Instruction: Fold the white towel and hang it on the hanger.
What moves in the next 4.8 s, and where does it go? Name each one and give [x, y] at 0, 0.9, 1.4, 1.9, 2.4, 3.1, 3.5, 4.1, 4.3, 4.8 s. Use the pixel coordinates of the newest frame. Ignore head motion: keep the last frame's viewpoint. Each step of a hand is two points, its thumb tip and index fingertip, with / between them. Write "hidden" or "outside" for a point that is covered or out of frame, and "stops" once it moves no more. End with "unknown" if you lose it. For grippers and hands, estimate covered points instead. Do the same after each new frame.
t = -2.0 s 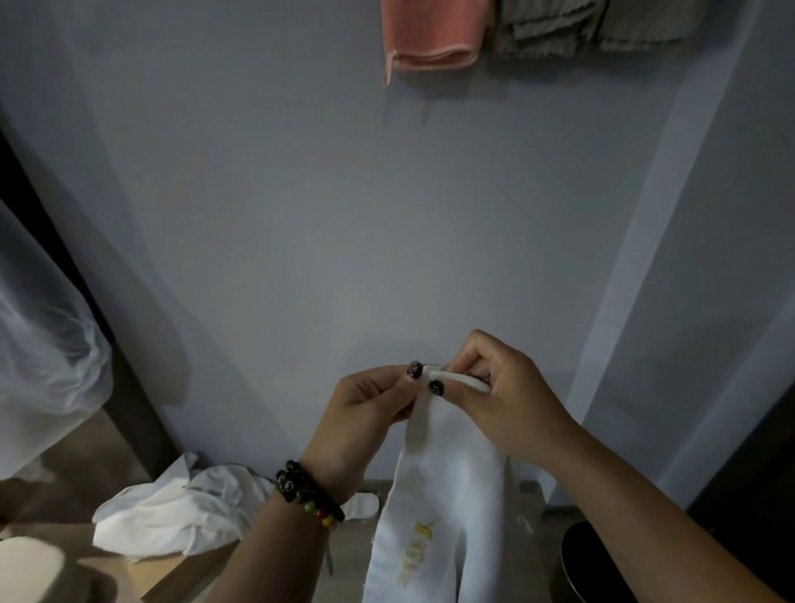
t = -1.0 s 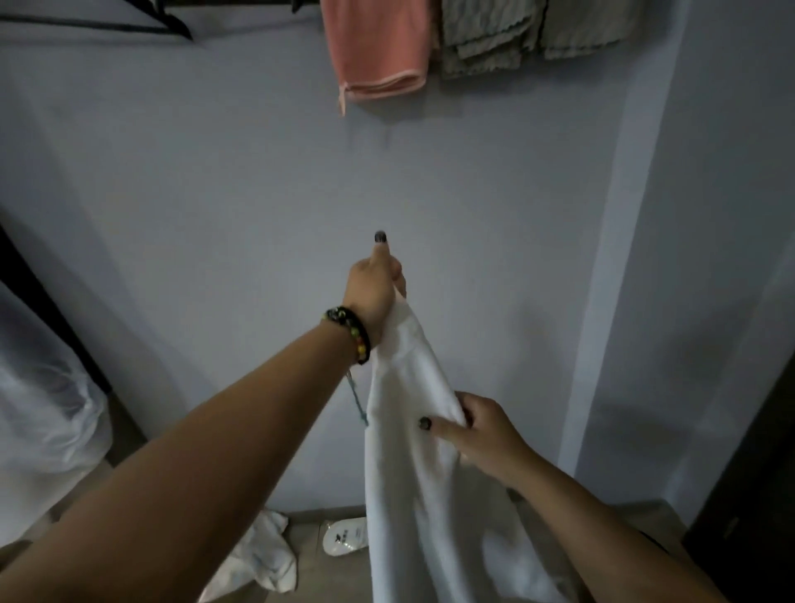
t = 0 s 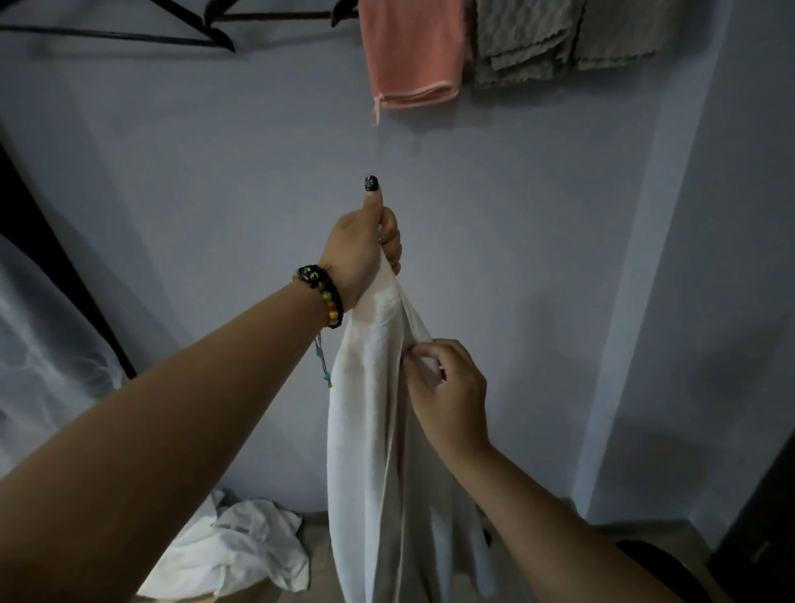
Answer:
white towel with gold logo: [385, 454] [404, 448] [442, 466] [404, 478] [382, 495] [425, 537] [438, 562] [438, 546] [436, 540] [394, 519]
left hand: [373, 182]/[376, 239] [398, 190]/[381, 251] [440, 319]/[425, 307] [407, 331]/[381, 322] [335, 337]/[312, 360] [377, 401]/[372, 386] [445, 435]/[446, 437] [422, 410]/[436, 408] [415, 403]/[429, 403] [384, 393]/[394, 388]
right hand: [402, 357]/[412, 355] [448, 332]/[449, 353] [480, 345]/[489, 371] [458, 400]/[484, 422] [446, 411]/[462, 438] [460, 393]/[464, 393] [450, 418]/[464, 418] [462, 444]/[476, 436] [451, 441]/[471, 445] [432, 459]/[420, 446]

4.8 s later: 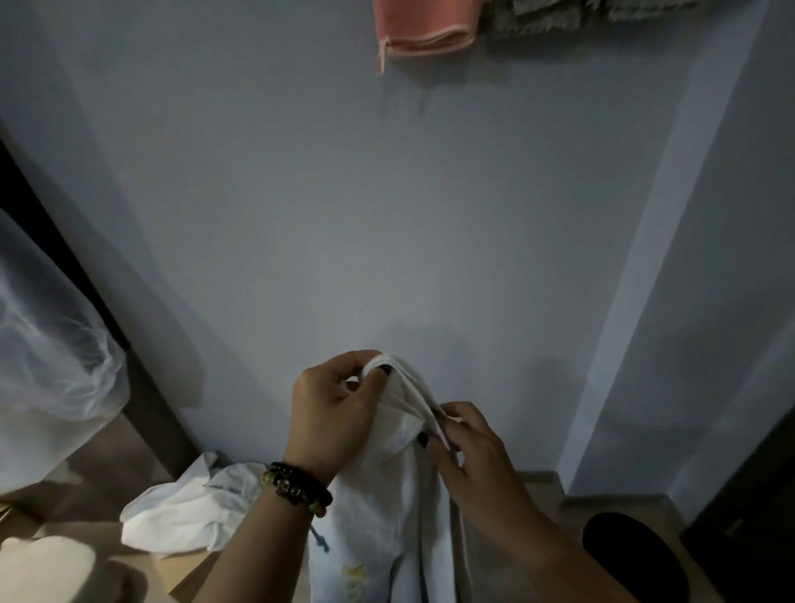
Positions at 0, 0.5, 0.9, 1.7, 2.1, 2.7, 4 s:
white towel with gold logo: [385, 497] [397, 488] [407, 468] [435, 508] [491, 526] [487, 509] [442, 522]
left hand: [378, 367]/[389, 362] [351, 375]/[363, 372] [306, 375]/[316, 370] [447, 424]/[440, 357] [490, 432]/[469, 435] [432, 407]/[424, 410] [370, 485]/[363, 480]
right hand: [426, 436]/[414, 422] [471, 408]/[464, 382] [513, 350]/[506, 349] [430, 390]/[416, 383] [509, 426]/[501, 417] [588, 402]/[631, 427] [555, 489]/[547, 466]

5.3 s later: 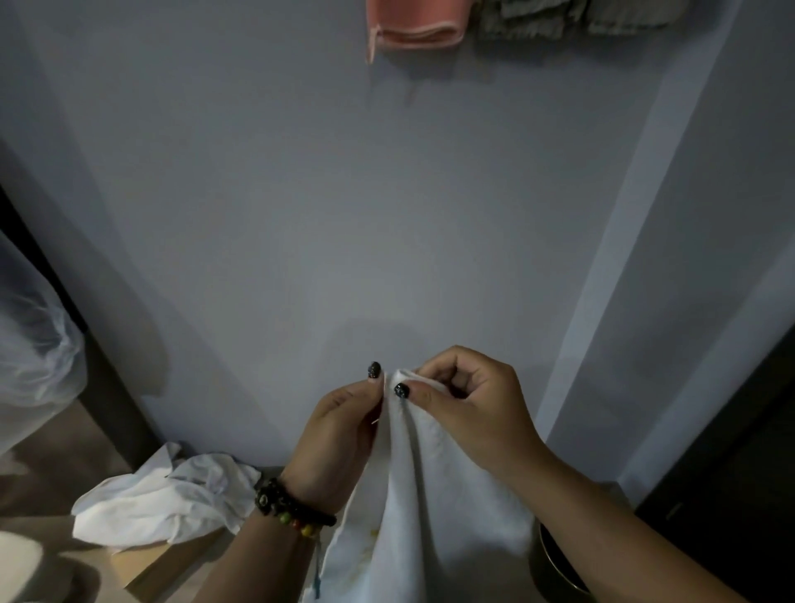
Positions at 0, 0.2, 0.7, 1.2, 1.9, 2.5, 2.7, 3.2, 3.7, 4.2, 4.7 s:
white towel with gold logo: [416, 504] [423, 501] [402, 473] [373, 453] [437, 463] [430, 442] [433, 434] [442, 422] [438, 418] [497, 434] [468, 455]
left hand: [393, 378]/[416, 394] [408, 386]/[421, 386] [366, 358]/[388, 359] [312, 334]/[329, 335] [309, 375]/[331, 376] [351, 285]/[345, 309] [381, 346]/[361, 322] [370, 292]/[347, 289] [370, 282]/[357, 293] [497, 282]/[476, 282] [415, 316]/[378, 333]
right hand: [399, 384]/[419, 387] [409, 365]/[426, 379] [437, 455]/[446, 437] [439, 490]/[446, 469] [501, 344]/[513, 348] [534, 309]/[559, 306] [548, 293]/[563, 298] [545, 280]/[561, 272] [553, 278]/[569, 279] [480, 331]/[496, 310] [542, 361]/[565, 360]

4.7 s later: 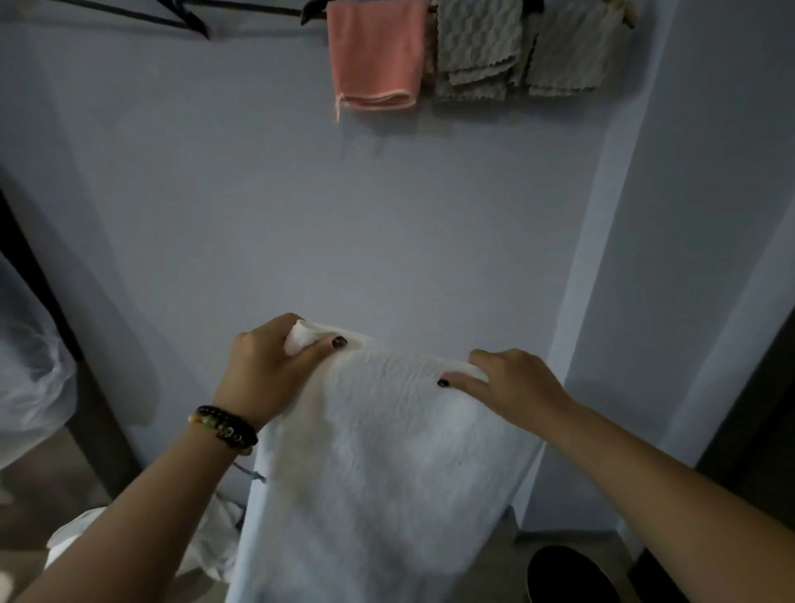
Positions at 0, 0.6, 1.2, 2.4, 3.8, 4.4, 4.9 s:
white towel with gold logo: [379, 466] [383, 474] [253, 408] [237, 158] [166, 178] [212, 328] [311, 443]
black wooden hanger: [248, 5] [248, 5] [248, 5] [248, 5] outside [267, 264] [299, 350]
left hand: [335, 335]/[304, 351] [290, 396]/[273, 385] [199, 339]/[183, 366] [171, 74]/[180, 109] [150, 109]/[161, 151] [211, 274]/[218, 306] [316, 364]/[307, 411]
right hand: [450, 378]/[486, 381] [374, 385]/[416, 378] [304, 333]/[348, 336] [287, 33]/[302, 45] [208, 27]/[228, 21] [305, 299]/[303, 277] [378, 392]/[381, 390]

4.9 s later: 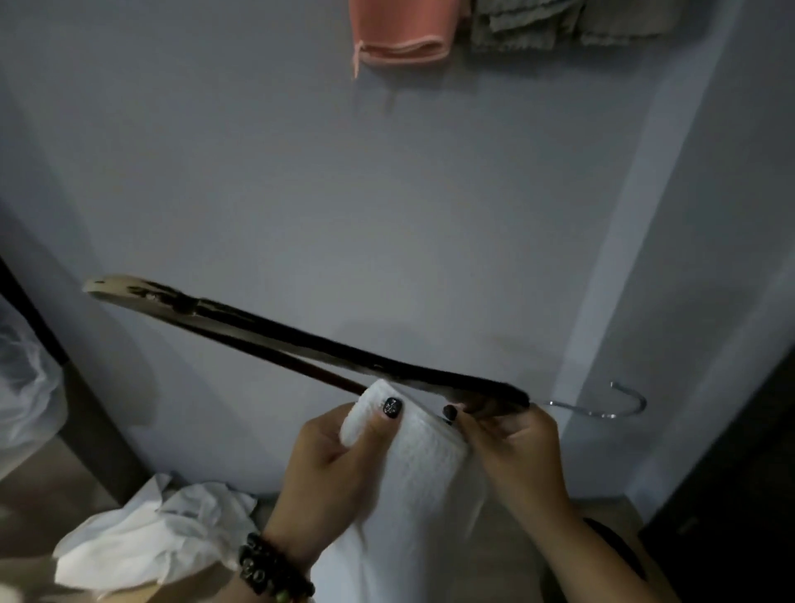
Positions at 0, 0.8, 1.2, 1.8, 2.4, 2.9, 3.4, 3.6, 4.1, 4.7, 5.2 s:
white towel with gold logo: [404, 497] outside outside outside outside outside outside outside outside outside outside
black wooden hanger: [354, 367] [366, 550] [340, 595] outside outside outside outside outside outside outside outside
left hand: [399, 397]/[384, 449] [307, 542]/[347, 584] [286, 535]/outside [313, 545]/[333, 575] [307, 555]/[328, 581] [307, 578]/[333, 599] [253, 583]/outside [270, 575]/outside [187, 552]/[213, 596] [254, 546]/[272, 599] [245, 565]/outside
right hand: [452, 412]/[458, 411] [474, 594]/[477, 602] outside outside/[402, 573] outside/[398, 580] outside/[405, 594] outside outside outside outside/[492, 594] [506, 589]/[522, 594]

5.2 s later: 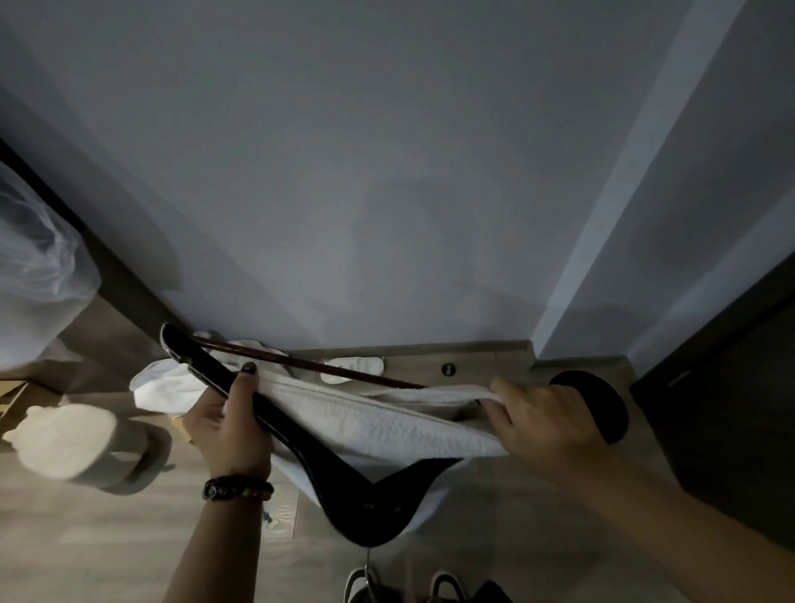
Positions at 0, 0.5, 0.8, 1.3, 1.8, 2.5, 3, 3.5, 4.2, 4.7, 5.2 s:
white towel with gold logo: [366, 433] [373, 455] [374, 465] [372, 460] [366, 417] [373, 417] [339, 416] [301, 434] [358, 461] [420, 455] [413, 406]
black wooden hanger: [342, 460] [347, 483] [341, 493] [339, 490] [340, 445] [348, 440] [324, 447] [300, 466] [354, 484] [380, 486] [351, 458]
left hand: [249, 370]/[243, 413] [261, 371]/[260, 411] [256, 378]/[273, 416] [257, 384]/[256, 427] [235, 353]/[240, 382] [245, 350]/[253, 370] [259, 339]/[272, 372] [232, 361]/[243, 379] [275, 363]/[293, 384] [367, 393]/[356, 349] [359, 367]/[350, 327]
right hand: [488, 398]/[503, 403] [475, 446]/[476, 428] [471, 454]/[479, 440] [480, 445]/[497, 440] [502, 398]/[533, 411] [457, 402]/[499, 418] [374, 423]/[378, 414] [320, 422]/[304, 405] [345, 380]/[345, 367] [384, 333]/[380, 340] [442, 275]/[441, 293]

